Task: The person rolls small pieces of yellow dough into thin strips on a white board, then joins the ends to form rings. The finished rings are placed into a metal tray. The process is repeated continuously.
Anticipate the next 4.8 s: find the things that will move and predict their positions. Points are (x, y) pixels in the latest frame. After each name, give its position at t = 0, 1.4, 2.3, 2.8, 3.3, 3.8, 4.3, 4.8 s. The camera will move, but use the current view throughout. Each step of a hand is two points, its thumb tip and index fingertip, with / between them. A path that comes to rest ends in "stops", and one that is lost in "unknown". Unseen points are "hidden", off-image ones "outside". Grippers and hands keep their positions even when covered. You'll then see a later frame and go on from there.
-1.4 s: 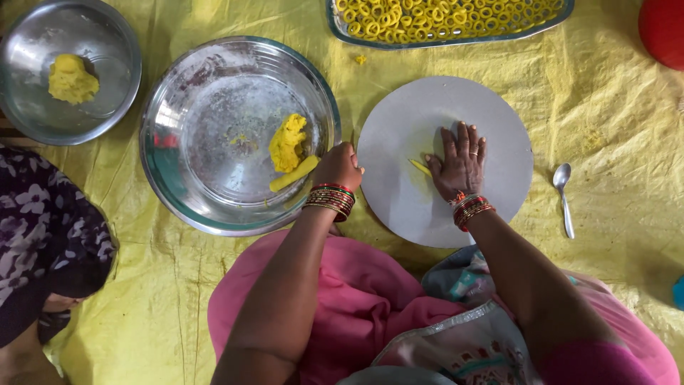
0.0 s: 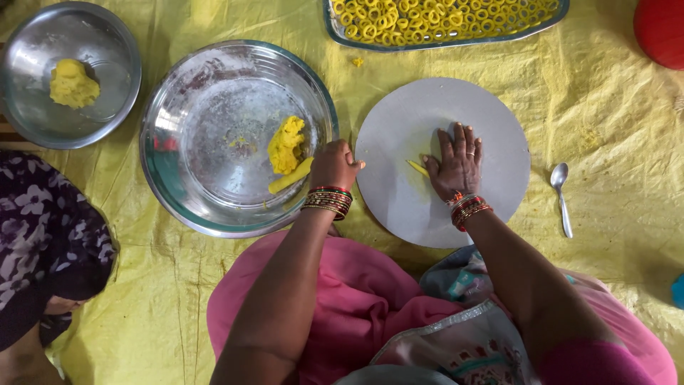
thin yellow dough strip: (420, 169) (442, 185) (442, 185) (442, 185) (442, 185) (446, 151) (414, 164) hidden
left hand: (366, 164)/(347, 162) (395, 173)/(404, 118) (388, 176)/(406, 130) (352, 144)/(348, 112) (363, 156)/(368, 123) (394, 174)/(379, 143) (395, 178)/(381, 148) (396, 182)/(382, 151)
right hand: (427, 157)/(443, 129) (386, 171)/(380, 182) (381, 182)/(379, 187) (371, 200)/(368, 174) (400, 234)/(387, 219) (452, 129)/(481, 101) (411, 173)/(426, 135) (407, 202)/(415, 163)

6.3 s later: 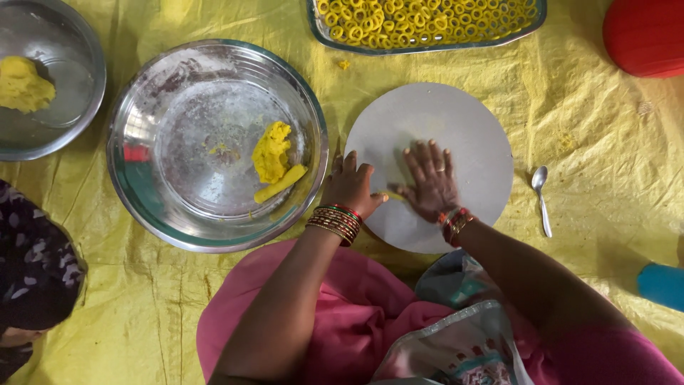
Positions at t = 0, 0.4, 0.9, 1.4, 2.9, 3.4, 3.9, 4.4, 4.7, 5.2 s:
thin yellow dough strip: (395, 196) (407, 167) (408, 170) (398, 179) (405, 162) (397, 164) (386, 172) (418, 143) (389, 158) (420, 165)
left hand: (385, 199)/(369, 168) (384, 200)/(368, 169) (385, 198)/(370, 167) (365, 173)/(370, 145) (364, 173)/(370, 150) (363, 172)/(373, 141) (372, 169)/(374, 151) (379, 176)/(374, 160) (380, 178)/(373, 163) (383, 187)/(376, 170)
right hand: (397, 178)/(412, 139) (411, 150)/(430, 115) (416, 151)/(436, 119) (412, 161)/(436, 130) (413, 142)/(440, 115) (408, 148)/(431, 121) (400, 157)/(421, 126) (424, 125)/(445, 94) (397, 157)/(416, 121) (429, 134)/(451, 102)

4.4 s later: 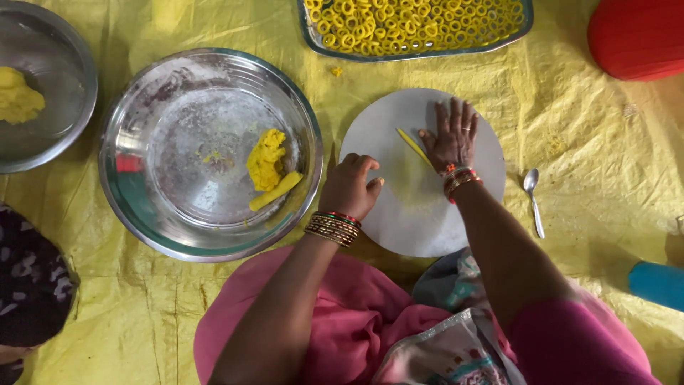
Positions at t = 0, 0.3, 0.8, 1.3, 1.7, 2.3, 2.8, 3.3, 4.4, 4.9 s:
thin yellow dough strip: (417, 149) (388, 164) (419, 171) (418, 216) (407, 223) (449, 245) (449, 223) (454, 229) (452, 238) (407, 202)
left hand: (379, 182)/(373, 166) (379, 185)/(372, 169) (383, 193)/(376, 177) (382, 197)/(374, 180) (383, 206)/(375, 188) (421, 227)/(420, 224) (402, 210)/(406, 202) (410, 214)/(412, 206) (424, 224)/(426, 222) (388, 190)/(392, 192)
right hand: (422, 130)/(442, 99) (396, 162)/(414, 126) (427, 138)/(449, 107) (418, 172)/(425, 151) (422, 227)/(424, 217) (462, 240)/(450, 233) (459, 232)/(452, 235) (475, 224)/(460, 227) (443, 232)/(447, 221) (482, 217)/(469, 215)

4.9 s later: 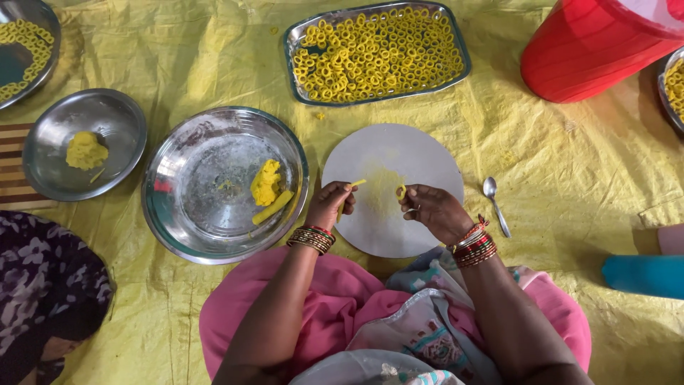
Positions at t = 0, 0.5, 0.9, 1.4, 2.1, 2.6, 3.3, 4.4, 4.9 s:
thin yellow dough strip: (353, 185) (361, 189) (362, 189) (363, 190) (364, 190) (363, 190) (358, 195) (385, 201) (384, 202)
small yellow dough ring: (401, 192) (410, 185) (417, 187) (411, 186) (415, 185) (417, 187) (411, 191) hidden hidden
left hand: (348, 186)/(354, 190) (353, 190)/(358, 196) (354, 191)/(359, 196) (356, 191)/(360, 197) (358, 192)/(361, 197) (358, 194)/(360, 198) (358, 200)/(360, 187) (382, 205)/(384, 205) (382, 208)/(380, 207)
right hand: (414, 194)/(405, 194) (419, 187)/(414, 188) (423, 187)/(414, 181) (426, 185)/(418, 181) (424, 184)/(418, 181) (422, 186)/(419, 184) (416, 191)/(410, 188) (394, 200)/(392, 192) (386, 208)/(385, 199)

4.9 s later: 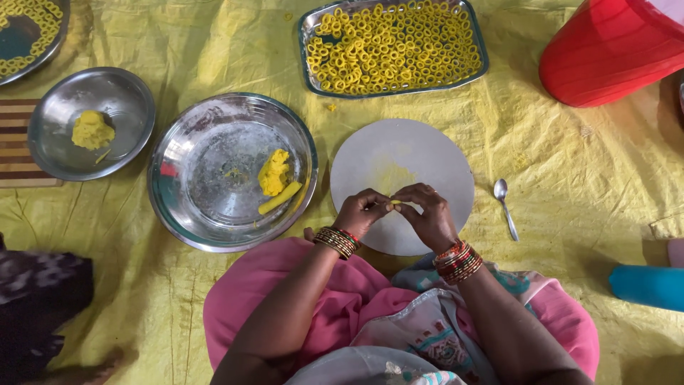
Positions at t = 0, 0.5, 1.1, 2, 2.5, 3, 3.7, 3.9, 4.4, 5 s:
thin yellow dough strip: (394, 202) (395, 210) (397, 214) (391, 211) (392, 212) (391, 211) (391, 207) (390, 205) (373, 190) (377, 190)
left hand: (390, 207)/(389, 207) (391, 215)/(388, 210) (391, 214)/(389, 209) (387, 202)/(384, 211) (393, 209)/(391, 222) (390, 206)/(390, 221) (388, 205)/(388, 212) (389, 203)/(388, 212) (384, 195)/(377, 190) (374, 192)/(375, 184)
right hand: (395, 208)/(395, 199) (401, 213)/(395, 212) (402, 203)/(392, 212) (400, 213)/(400, 210) (398, 214)/(398, 208) (399, 214)/(400, 208) (396, 213)/(395, 207) (395, 213)/(394, 208) (410, 214)/(411, 210) (376, 176)/(370, 169)

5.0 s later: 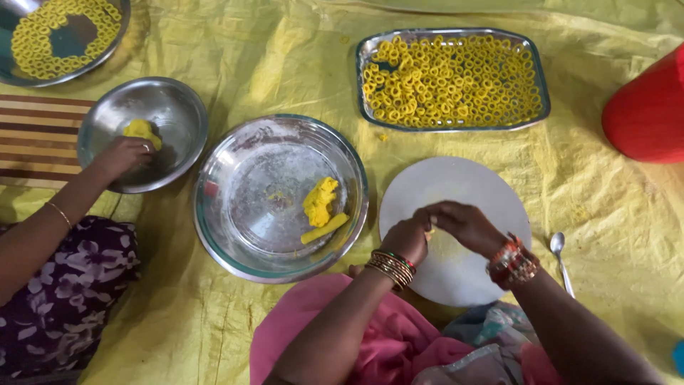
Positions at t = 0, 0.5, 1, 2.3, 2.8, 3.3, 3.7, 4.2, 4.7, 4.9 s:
thin yellow dough strip: (429, 232) (426, 249) (435, 232) (430, 246) (427, 256) (428, 255) (419, 231) (440, 216) (438, 249) (453, 237)
left hand: (423, 233)/(425, 224) (418, 259)/(418, 240) (406, 249)/(402, 237) (406, 263)/(407, 238) (411, 266)/(408, 235) (411, 263)/(407, 235) (411, 266)/(407, 236) (415, 262)/(409, 235) (432, 257)/(433, 233) (444, 251)/(436, 245)
right hand: (431, 219)/(424, 209) (452, 246)/(450, 240) (480, 201)/(488, 190) (435, 212)/(451, 187) (426, 226)/(440, 197) (429, 222)/(445, 194) (422, 222)/(433, 193) (450, 203)/(455, 191) (450, 248)/(446, 248) (466, 265)/(454, 261)

